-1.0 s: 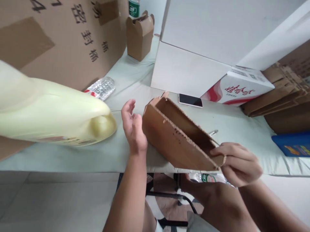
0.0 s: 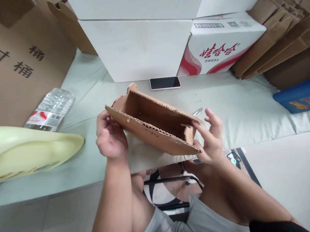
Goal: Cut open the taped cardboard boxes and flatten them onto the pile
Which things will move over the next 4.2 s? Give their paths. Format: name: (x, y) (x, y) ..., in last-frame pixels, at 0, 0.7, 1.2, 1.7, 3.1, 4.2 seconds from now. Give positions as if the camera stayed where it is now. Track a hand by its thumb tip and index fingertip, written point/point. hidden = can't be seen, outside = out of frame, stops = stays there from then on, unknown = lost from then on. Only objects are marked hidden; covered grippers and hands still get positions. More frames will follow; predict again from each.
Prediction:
brown cardboard box with torn flap surface: (153, 122) (154, 129) (158, 129) (147, 107) (158, 120) (163, 119)
white utility knife: (197, 113) (197, 113) (197, 113) (197, 113) (188, 119) (226, 173)
left hand: (104, 129)/(114, 115) (121, 120)/(114, 114) (127, 122)/(133, 113) (114, 114)/(124, 119) (142, 128)/(142, 112) (146, 126)/(148, 110)
right hand: (194, 139)/(195, 122) (187, 140)/(193, 121) (194, 143)/(186, 125) (198, 138)/(179, 119) (186, 127)/(187, 125) (205, 161)/(200, 156)

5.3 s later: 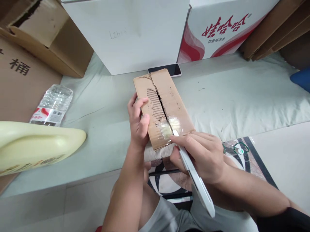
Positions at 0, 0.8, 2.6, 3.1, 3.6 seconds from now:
white utility knife: (194, 175) (202, 177) (261, 213) (198, 117) (192, 106)
left hand: (145, 115)/(148, 100) (146, 115)/(148, 101) (146, 111)/(149, 98) (148, 108)/(149, 96) (155, 128)/(142, 93)
right hand: (178, 145)/(171, 144) (184, 150)/(175, 147) (218, 176)/(212, 183) (201, 115)/(194, 108) (190, 125)/(180, 117)

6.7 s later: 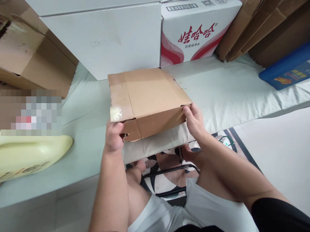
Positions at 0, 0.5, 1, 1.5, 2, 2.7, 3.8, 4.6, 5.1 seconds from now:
brown cardboard box with torn flap surface: (147, 102) (149, 118) (134, 112) (126, 99) (135, 85) outside (272, 21) (256, 24) (234, 27)
right hand: (183, 107)/(182, 109) (198, 106)/(193, 108) (191, 106)/(184, 106) (192, 101)/(188, 99) (182, 118)/(177, 110) (309, 104)/outside (258, 35)/(265, 32) unknown

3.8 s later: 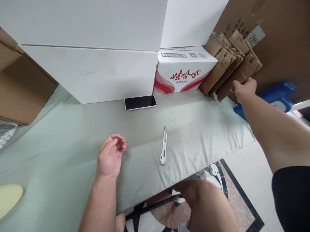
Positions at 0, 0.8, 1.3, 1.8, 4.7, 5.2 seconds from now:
brown cardboard box with torn flap surface: (240, 76) (233, 85) (223, 100) stops
brown cardboard box with shiny tape: (22, 84) (22, 84) (22, 84) outside (142, 136) (135, 145)
left hand: (120, 140)/(118, 139) (111, 140)/(113, 140) (56, 168)/(69, 163) (21, 179)/(35, 179) (118, 153)/(122, 154) (111, 169)/(115, 147)

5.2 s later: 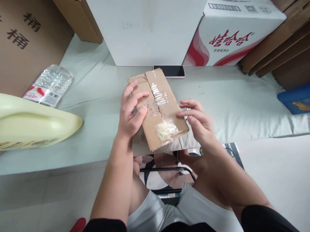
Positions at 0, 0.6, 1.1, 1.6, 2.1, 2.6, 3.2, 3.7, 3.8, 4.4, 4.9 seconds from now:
brown cardboard box with shiny tape: (158, 108) (160, 109) (150, 111) (150, 111) (151, 113) (150, 112) (152, 113) (154, 113) (156, 112) (160, 112) (157, 110)
white utility knife: hidden (217, 107) (230, 132) (222, 144) (219, 138) (205, 146) (215, 146) (215, 146) (217, 146) (232, 146) (194, 108)
left hand: (148, 108)/(148, 97) (148, 106)/(148, 97) (146, 104)/(148, 97) (147, 105)/(148, 96) (147, 109)/(149, 96) (148, 108)/(148, 97) (146, 107)/(148, 97) (147, 106)/(148, 98) (148, 106)/(147, 98) (146, 105)/(149, 98) (140, 103)/(142, 95)
right hand: (186, 114)/(176, 114) (218, 105)/(206, 88) (249, 137)/(222, 128) (206, 144)/(194, 131) (191, 130)/(197, 128) (178, 141)/(178, 135) (185, 142)/(184, 135) (186, 140)/(185, 139) (187, 138)/(186, 140) (198, 138)/(195, 143) (195, 115)/(194, 106)

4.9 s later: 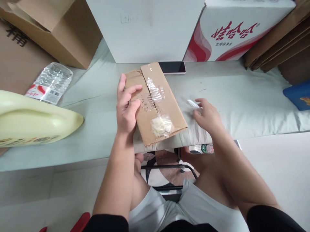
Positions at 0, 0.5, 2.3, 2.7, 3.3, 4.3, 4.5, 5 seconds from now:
brown cardboard box with shiny tape: (155, 103) (148, 91) (163, 87) (162, 95) (147, 101) (177, 75) outside (305, 23)
left hand: (140, 99)/(141, 91) (124, 90)/(121, 85) (132, 101)/(144, 96) (139, 113)/(137, 110) (113, 92)/(130, 95) (115, 91)/(117, 86) (116, 91)/(119, 84) (136, 93)/(140, 94)
right hand: (196, 112)/(195, 103) (176, 117)/(172, 123) (184, 110)/(197, 91) (208, 98)/(201, 98) (205, 98)/(203, 96) (215, 108)/(210, 102) (289, 105)/(295, 106) (279, 57)/(278, 64)

